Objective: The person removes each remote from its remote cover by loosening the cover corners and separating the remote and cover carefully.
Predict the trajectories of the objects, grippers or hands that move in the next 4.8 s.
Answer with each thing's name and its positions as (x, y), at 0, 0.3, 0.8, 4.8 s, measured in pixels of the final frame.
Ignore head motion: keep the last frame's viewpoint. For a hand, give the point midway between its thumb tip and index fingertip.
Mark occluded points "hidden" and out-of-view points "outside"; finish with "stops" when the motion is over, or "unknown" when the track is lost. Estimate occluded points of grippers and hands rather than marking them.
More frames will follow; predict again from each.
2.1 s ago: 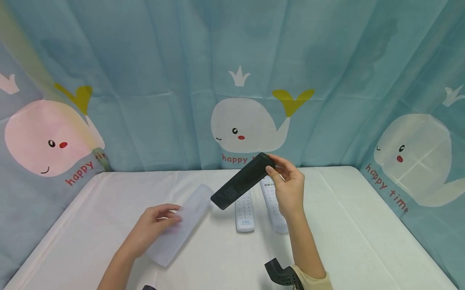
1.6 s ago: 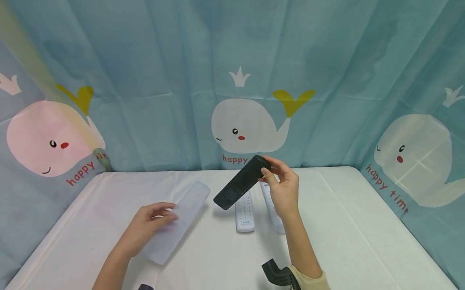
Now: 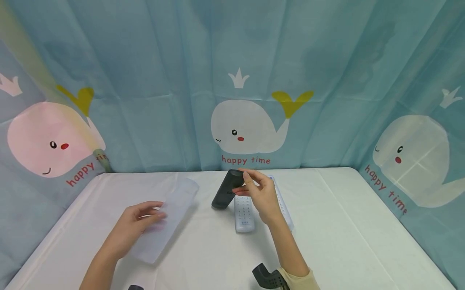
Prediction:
black remote control: (227, 189) (228, 192) (222, 197) (213, 210)
translucent silicone remote cover: (166, 221) (158, 223) (151, 226) (111, 228)
left hand: (158, 212) (151, 215) (142, 216) (79, 239)
right hand: (236, 174) (229, 187) (222, 199) (220, 214)

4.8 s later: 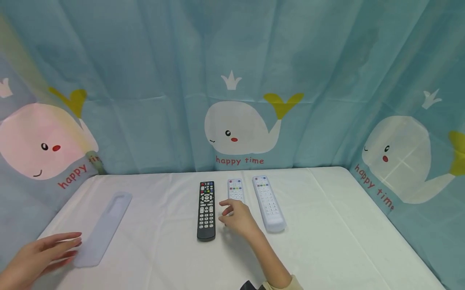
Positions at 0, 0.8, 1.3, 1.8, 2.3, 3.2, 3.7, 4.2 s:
left hand: (71, 242) (125, 210) (156, 202) (186, 195) (211, 191) (226, 197) stops
right hand: (214, 214) (223, 210) (234, 200) (242, 194) (243, 195) (239, 199) stops

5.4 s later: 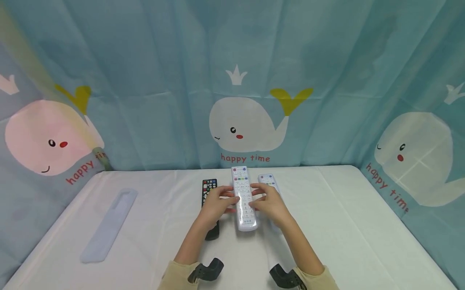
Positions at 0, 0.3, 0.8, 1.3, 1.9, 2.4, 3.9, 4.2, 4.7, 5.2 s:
white remote in translucent cover: (243, 198) (244, 197) (244, 195) (243, 191) (245, 187) (246, 192) (244, 204) stops
left hand: (231, 194) (232, 193) (234, 193) (233, 190) (233, 190) (233, 192) (232, 188) (232, 188) (233, 185) (233, 182)
right hand: (246, 197) (247, 197) (248, 193) (247, 188) (250, 183) (248, 187) (247, 189) (247, 190) (245, 186) (246, 182)

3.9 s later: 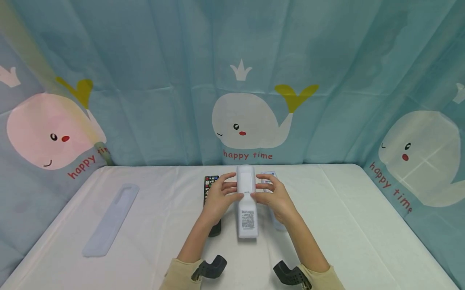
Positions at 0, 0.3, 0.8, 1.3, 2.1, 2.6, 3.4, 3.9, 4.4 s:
left hand: (235, 185) (235, 185) (235, 183) (236, 179) (239, 177) (239, 177) (236, 178) (234, 176) (231, 175)
right hand: (250, 187) (249, 187) (248, 184) (249, 180) (248, 176) (247, 176) (244, 178) (244, 180) (244, 183)

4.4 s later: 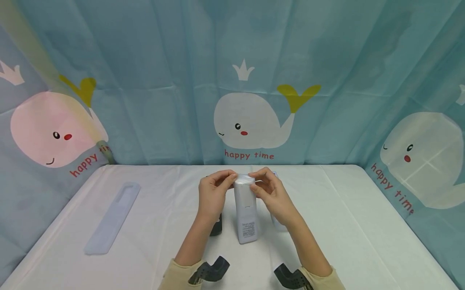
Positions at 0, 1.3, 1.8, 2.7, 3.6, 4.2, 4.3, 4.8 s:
white remote in translucent cover: (246, 208) (246, 210) (246, 206) (249, 208) (248, 203) (248, 199) stops
left hand: (232, 175) (235, 177) (237, 176) (240, 180) stops
right hand: (246, 183) (248, 188) (249, 184) (252, 181) (256, 179) stops

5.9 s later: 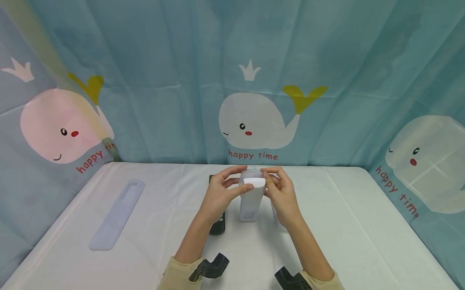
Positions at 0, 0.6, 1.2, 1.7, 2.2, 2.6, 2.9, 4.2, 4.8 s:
left hand: (245, 178) (242, 178) (241, 195) (240, 195) (240, 198) (239, 200) (239, 201) (237, 205) (237, 206)
right hand: (258, 174) (259, 174) (257, 183) (252, 190) (250, 196) (251, 200) (251, 201) (251, 205) (251, 207)

